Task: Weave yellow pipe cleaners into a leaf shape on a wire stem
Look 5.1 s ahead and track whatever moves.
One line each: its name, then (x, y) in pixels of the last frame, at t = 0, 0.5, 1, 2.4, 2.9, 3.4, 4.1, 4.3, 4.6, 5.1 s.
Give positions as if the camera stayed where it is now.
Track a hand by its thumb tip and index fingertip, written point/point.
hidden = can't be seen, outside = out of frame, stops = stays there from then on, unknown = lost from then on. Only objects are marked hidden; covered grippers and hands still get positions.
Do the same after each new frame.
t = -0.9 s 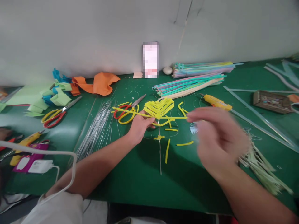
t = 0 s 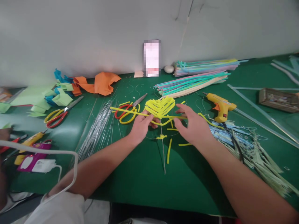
yellow pipe cleaner leaf on wire stem: (160, 111) (179, 134) (175, 135) (163, 118) stops
left hand: (154, 115)/(156, 117) (168, 129)/(168, 136) (167, 126)/(162, 127) (154, 116)/(154, 111) (156, 125)/(160, 124) (154, 128)/(162, 121) (156, 127)/(160, 121) (156, 126)/(160, 121) (157, 120)/(162, 117) (147, 116)/(158, 116)
right hand: (175, 118)/(176, 106) (180, 117)/(178, 119) (170, 121)/(169, 124) (168, 127)/(169, 127) (171, 128)/(168, 130) (171, 129)/(167, 129) (181, 126)/(183, 128) (179, 126)/(177, 122) (173, 117)/(173, 124) (169, 119)/(165, 121)

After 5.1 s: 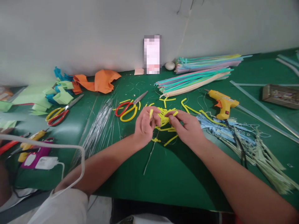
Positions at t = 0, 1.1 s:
left hand: (147, 113)/(158, 114) (163, 120)/(165, 120)
right hand: (170, 116)/(165, 119) (169, 120)/(160, 114)

